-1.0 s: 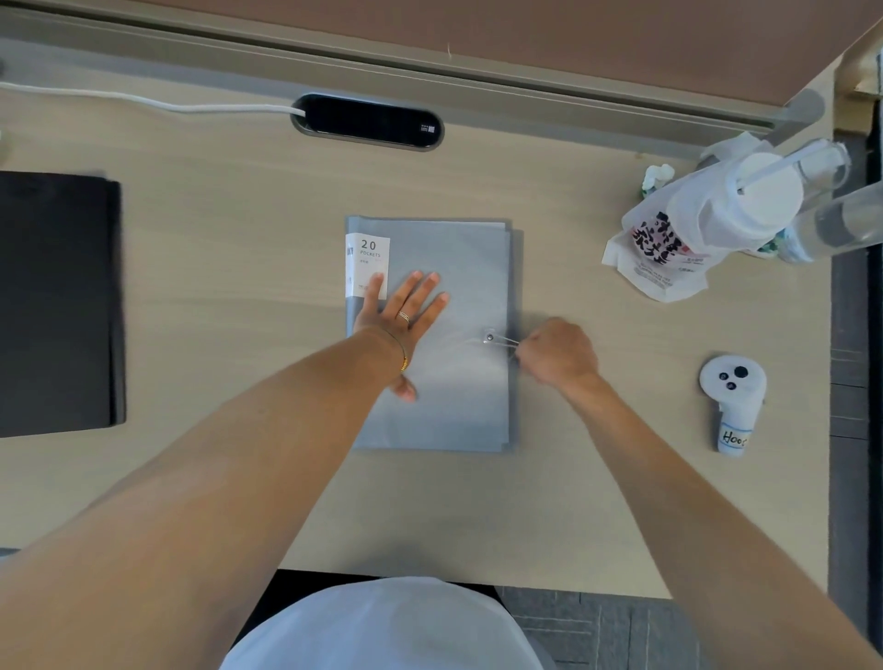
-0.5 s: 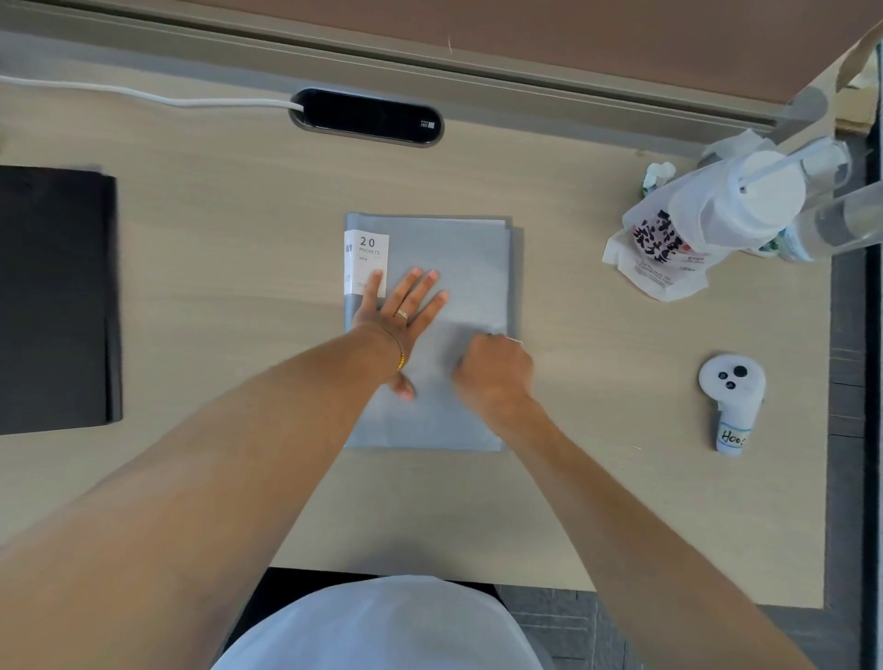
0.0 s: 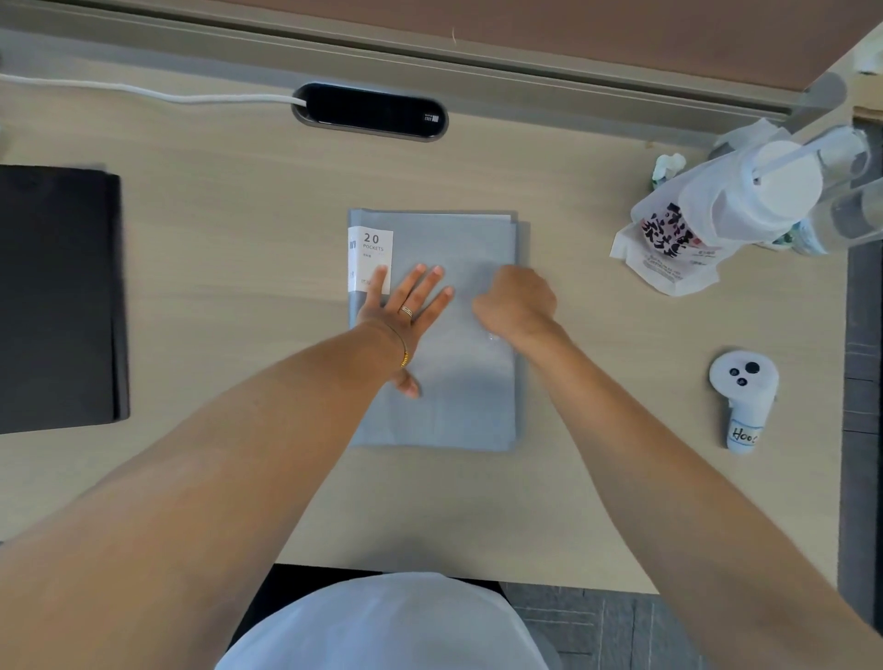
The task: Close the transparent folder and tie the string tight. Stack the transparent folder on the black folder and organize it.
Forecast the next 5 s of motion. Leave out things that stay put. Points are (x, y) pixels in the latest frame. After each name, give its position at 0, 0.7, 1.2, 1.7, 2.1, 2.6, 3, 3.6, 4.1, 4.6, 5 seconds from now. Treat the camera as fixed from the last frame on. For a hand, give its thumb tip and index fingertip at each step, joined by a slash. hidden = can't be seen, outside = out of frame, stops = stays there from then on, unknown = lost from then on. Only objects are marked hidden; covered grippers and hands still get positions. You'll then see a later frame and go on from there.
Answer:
transparent folder with string closure: (433, 330) (432, 330) (432, 327) (432, 327) (431, 328) (433, 334) (433, 339) (233, 336) (20, 332) outside outside
black folder: (55, 297) (55, 297) (55, 297) (55, 297) (55, 297) (55, 297) (55, 297) (55, 297) (55, 297) (55, 297) (209, 258)
left hand: (417, 393)/(441, 282) (417, 395)/(441, 282) (420, 393)/(441, 280) (419, 392)/(442, 282) (421, 387)/(443, 285) (403, 334)/(349, 295) (374, 339)/(352, 311) (110, 321)/(107, 277) outside outside outside
right hand: (492, 301)/(494, 300) (523, 330)/(513, 341) (485, 315)/(499, 322) (507, 360)/(488, 327) (523, 364)/(508, 321) (517, 368)/(514, 321) (508, 362)/(502, 325) (349, 296)/(349, 309) (141, 290)/(178, 271) (36, 307)/(58, 255) (60, 296)/(94, 249)

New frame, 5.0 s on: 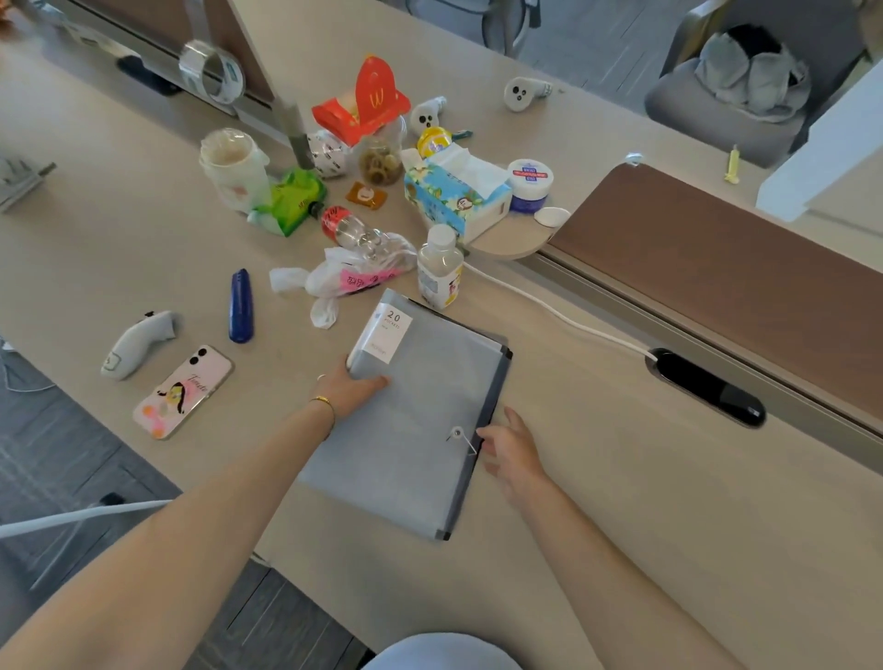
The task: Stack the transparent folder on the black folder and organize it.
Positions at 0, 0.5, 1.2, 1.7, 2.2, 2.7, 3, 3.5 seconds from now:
transparent folder with string closure: (410, 412) (436, 436) (514, 434) (547, 425) (692, 553) (813, 571) (839, 572) (839, 555)
black folder: (487, 405) (503, 436) (499, 363) (619, 411) (731, 530) (824, 558) (837, 534) (846, 526)
left hand: (392, 378)/(364, 364) (427, 419)/(399, 391) (458, 446)/(457, 415) (493, 435)/(480, 403) (656, 526)/(633, 506) (806, 552)/(765, 528) (808, 528)/(761, 505) (822, 503)/(786, 463)
right hand: (478, 436)/(495, 405) (508, 465)/(518, 434) (590, 450)/(610, 418) (616, 458)/(626, 443) (775, 591)/(773, 588) (880, 624)/(874, 596) outside outside

